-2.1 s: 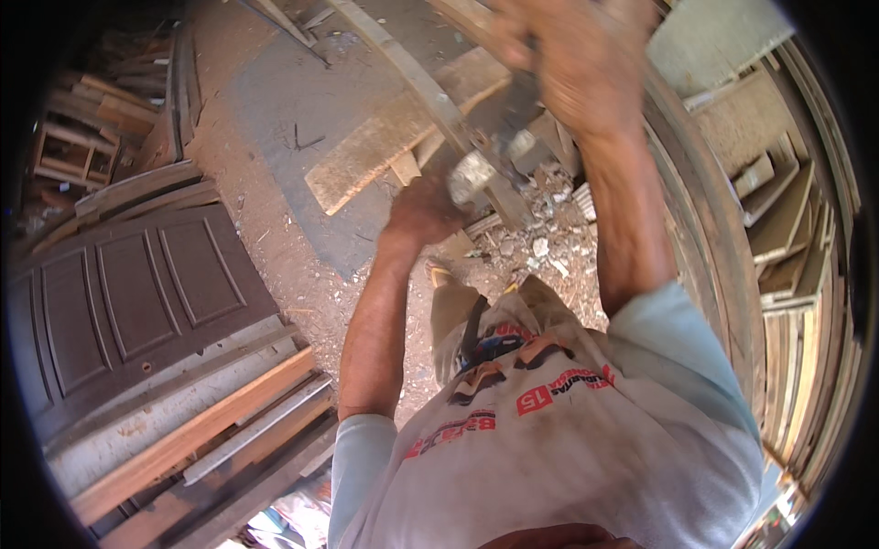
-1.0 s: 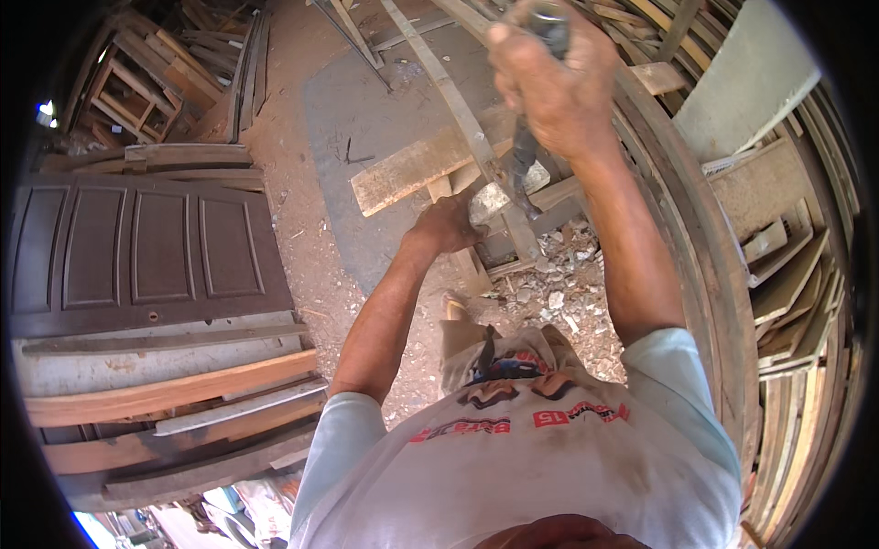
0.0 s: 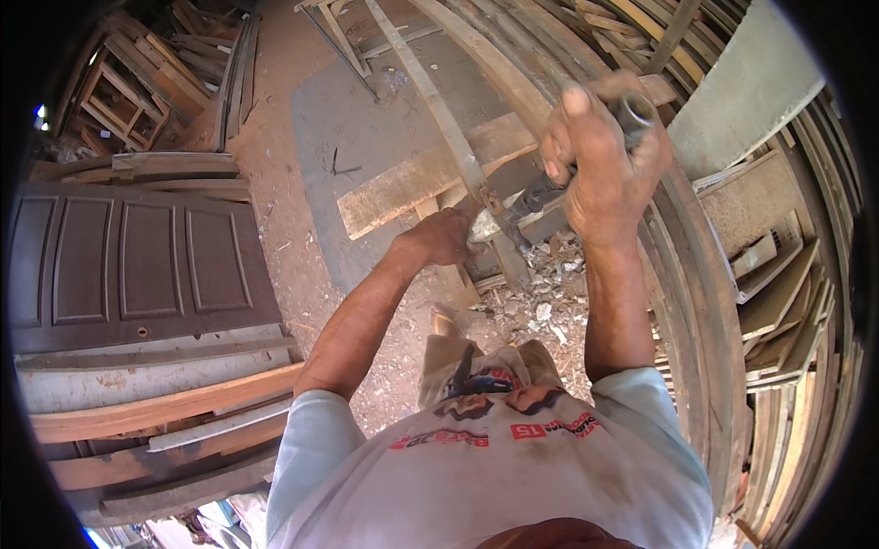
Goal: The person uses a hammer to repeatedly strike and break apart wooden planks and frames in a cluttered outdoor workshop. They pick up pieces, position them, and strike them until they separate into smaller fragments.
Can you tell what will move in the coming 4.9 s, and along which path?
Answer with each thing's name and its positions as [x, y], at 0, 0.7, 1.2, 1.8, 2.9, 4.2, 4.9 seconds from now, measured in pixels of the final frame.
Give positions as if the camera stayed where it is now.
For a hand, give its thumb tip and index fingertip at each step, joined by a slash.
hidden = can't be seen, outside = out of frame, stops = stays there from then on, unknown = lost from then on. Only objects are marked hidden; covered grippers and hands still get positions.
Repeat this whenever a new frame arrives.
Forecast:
claw hammer with dark pipe handle: [556, 185] [585, 343] [444, 394] [306, 205] [319, 109] [374, 80] [370, 94]
small pale wooden block: [494, 220] [493, 223] [397, 288] [343, 434] [290, 228] [305, 132] [391, 6]
left hand: [482, 256]/[481, 203] [475, 249]/[480, 203] [400, 317]/[384, 282] [349, 438]/[338, 438] [298, 232]/[292, 239] [307, 135]/[303, 141] [378, 7]/[396, 9]
right hand: [586, 114]/[591, 116] [631, 443]/[628, 391] [452, 491]/[498, 425] [302, 185]/[329, 183] [315, 82]/[355, 96] [368, 72]/[373, 86] [368, 86]/[366, 104]

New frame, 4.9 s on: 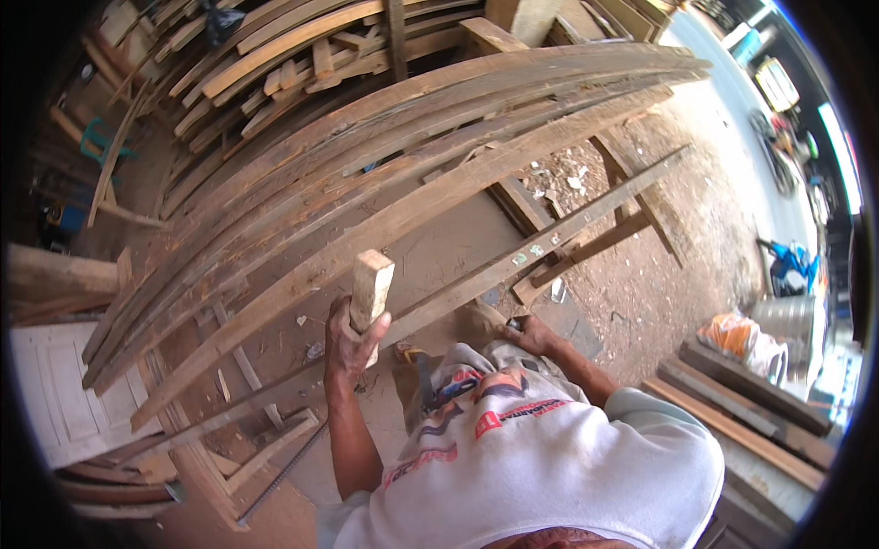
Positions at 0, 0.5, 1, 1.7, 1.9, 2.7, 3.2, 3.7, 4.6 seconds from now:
claw hammer with dark pipe handle: [505, 325] [536, 352] [533, 333] [525, 319] [530, 324] [539, 306] [534, 294] [524, 311] [543, 342]
small pale wooden block: [369, 302] [388, 208] [389, 218] [391, 232] [394, 205] [399, 175] [370, 194] [330, 257] [325, 294]
long wide brown plank: [368, 236] [368, 236] [433, 213] [440, 268] stops
left hand: [389, 320]/[365, 299] [406, 219]/[392, 203] [408, 226]/[389, 220] [406, 242]/[405, 228] [410, 214]/[401, 201] [412, 171]/[411, 173] [381, 188]/[374, 181] [331, 255]/[338, 237] [332, 290]/[325, 288]
right hand: [501, 328]/[511, 331] [531, 342]/[530, 362] [526, 324]/[527, 342] [517, 312]/[522, 330] [520, 316]/[524, 332] [520, 278]/[529, 292] [515, 280]/[521, 293] [512, 309]/[520, 324] [543, 341]/[547, 350]

